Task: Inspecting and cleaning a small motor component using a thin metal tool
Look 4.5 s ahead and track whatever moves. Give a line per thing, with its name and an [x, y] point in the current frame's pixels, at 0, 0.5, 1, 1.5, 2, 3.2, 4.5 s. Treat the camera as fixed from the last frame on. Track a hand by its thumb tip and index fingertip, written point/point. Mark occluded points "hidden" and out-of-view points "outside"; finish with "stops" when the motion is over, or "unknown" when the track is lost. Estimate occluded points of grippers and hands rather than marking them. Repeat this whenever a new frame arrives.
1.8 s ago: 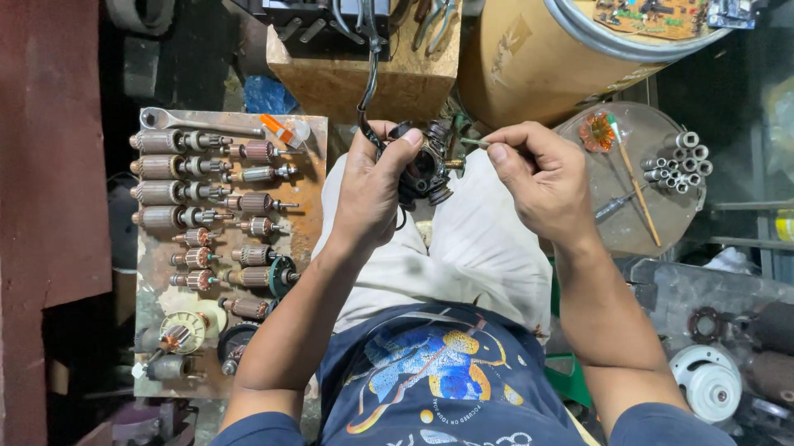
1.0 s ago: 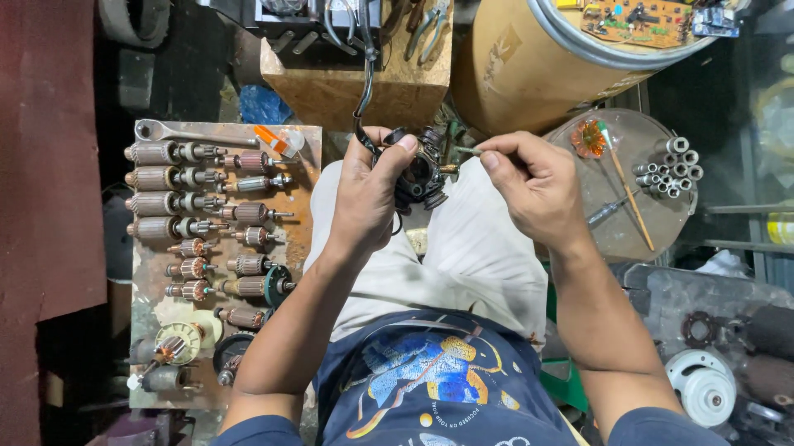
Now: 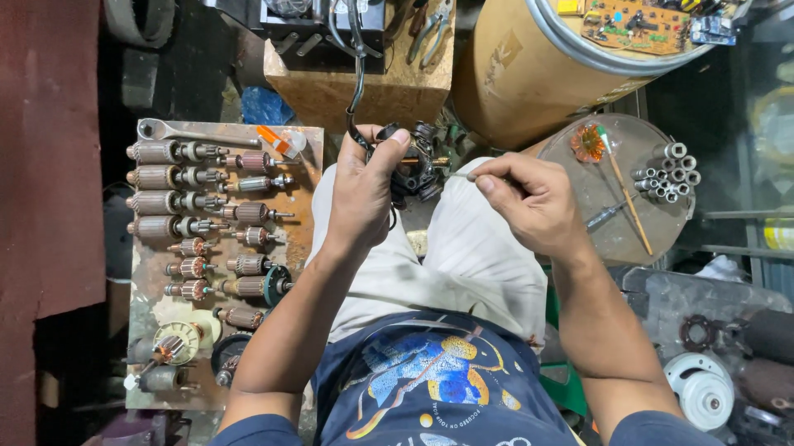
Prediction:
black motor stator with coils and cable: [414, 164] [406, 169] [415, 172] [415, 178] [412, 176] [408, 179] [403, 175]
thin metal rod tool: [462, 175] [448, 191] [456, 151] [462, 150] [463, 155] [452, 157] [442, 202]
left hand: [400, 134]/[390, 139] [392, 138]/[384, 143] [400, 143]/[392, 144] [402, 148]/[392, 147] [400, 147]/[387, 148] [400, 148]/[390, 151] [390, 147]/[380, 150]
right hand: [481, 179]/[472, 181] [467, 190]/[459, 193] [477, 158]/[469, 160] [483, 157]/[475, 158] [483, 162]/[475, 165] [474, 163]/[465, 165] [468, 201]/[458, 203]

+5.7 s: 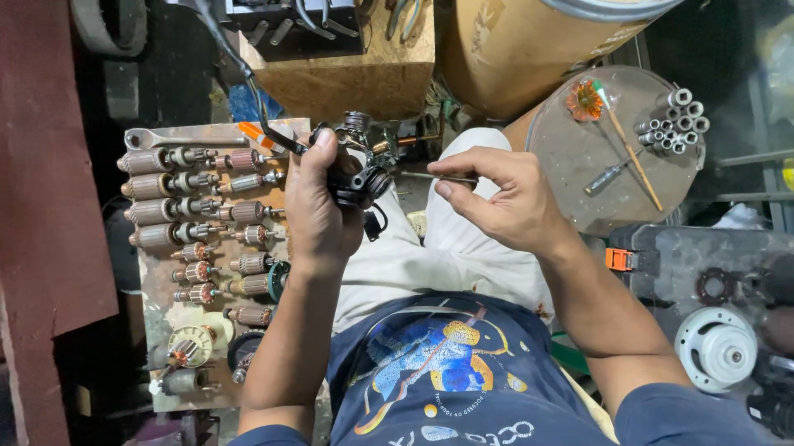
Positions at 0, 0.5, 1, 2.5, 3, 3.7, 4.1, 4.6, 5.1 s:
black motor stator with coils and cable: [356, 160] [355, 163] [363, 164] [317, 150] [320, 152] [322, 150] [325, 150] [329, 152] [313, 154]
thin metal rod tool: [428, 176] [419, 163] [408, 161] [395, 178] [389, 176] [382, 179] [377, 179] [381, 187] [389, 184]
left hand: [317, 135]/[319, 144] [315, 137]/[335, 149] [318, 141]/[347, 143] [277, 137]/[305, 129] [282, 138]/[310, 130] [282, 136]/[314, 128] [284, 136]/[316, 131] [287, 134]/[317, 137] [272, 140]/[302, 134]
right hand: [439, 181]/[434, 172] [436, 176]/[443, 169] [425, 172]/[431, 170] [428, 198]/[422, 172] [424, 197]/[419, 172] [417, 196]/[414, 174] [415, 199]/[413, 174] [398, 206]/[399, 188] [412, 198]/[411, 185]

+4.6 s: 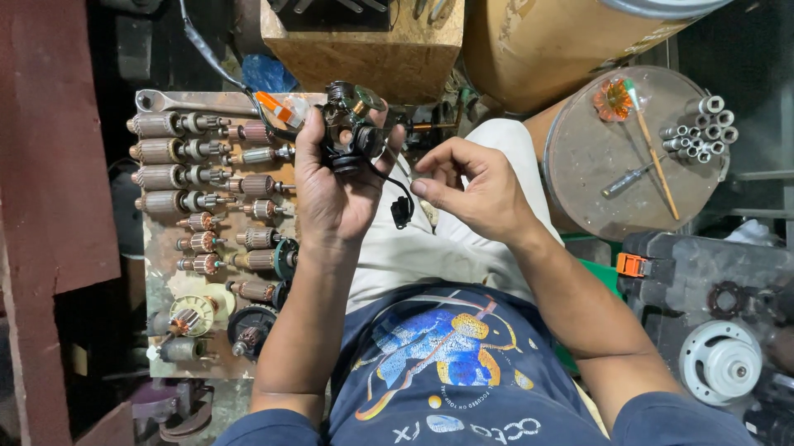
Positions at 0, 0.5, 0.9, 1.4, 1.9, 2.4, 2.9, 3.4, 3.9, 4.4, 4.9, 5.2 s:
black motor stator with coils and cable: [351, 128] [335, 128] [351, 133] [347, 140] [335, 126] [351, 37] outside outside outside outside outside outside
thin metal rod tool: [402, 168] [412, 167] [402, 168] [398, 154] [394, 128] [404, 54] outside outside [400, 3] [401, 4] [395, 1] outside
left hand: [310, 106]/[340, 111] [294, 110]/[325, 107] [308, 115]/[336, 116] [303, 117]/[330, 128] [292, 102]/[313, 116] [321, 10]/[324, 16] outside outside outside outside outside outside
right hand: [418, 191]/[421, 172] [433, 183]/[434, 170] [413, 186]/[419, 171] [416, 176]/[416, 170] [423, 154]/[423, 151] [426, 81]/[428, 85] [415, 18]/[415, 24] [411, 17]/[412, 23] [412, 20]/[412, 26] [412, 26]/[412, 31] [410, 23]/[411, 29] [409, 19]/[411, 24]

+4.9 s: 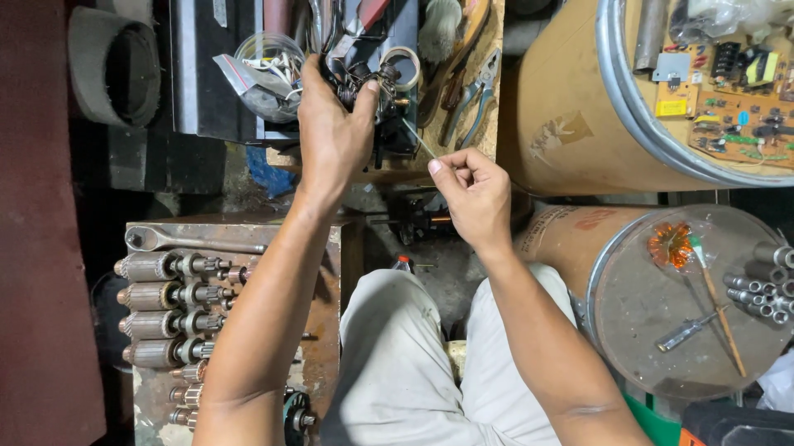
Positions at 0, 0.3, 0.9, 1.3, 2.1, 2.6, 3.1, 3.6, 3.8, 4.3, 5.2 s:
left hand: [371, 85]/[318, 55] [377, 96]/[309, 62] [425, 149]/[440, 133] [445, 146]/[448, 138] [435, 141]/[442, 121] [446, 143]/[447, 129] [440, 148]/[442, 131] [446, 144]/[445, 130] stops
right hand: [439, 168]/[439, 173] [438, 169]/[441, 171] [438, 163]/[442, 164] [445, 161]/[447, 155] [470, 153]/[473, 144] [473, 144]/[476, 135] [465, 149]/[470, 134] [458, 150]/[458, 139] [457, 150]/[458, 139] [459, 140]/[462, 129] [480, 134]/[469, 121]

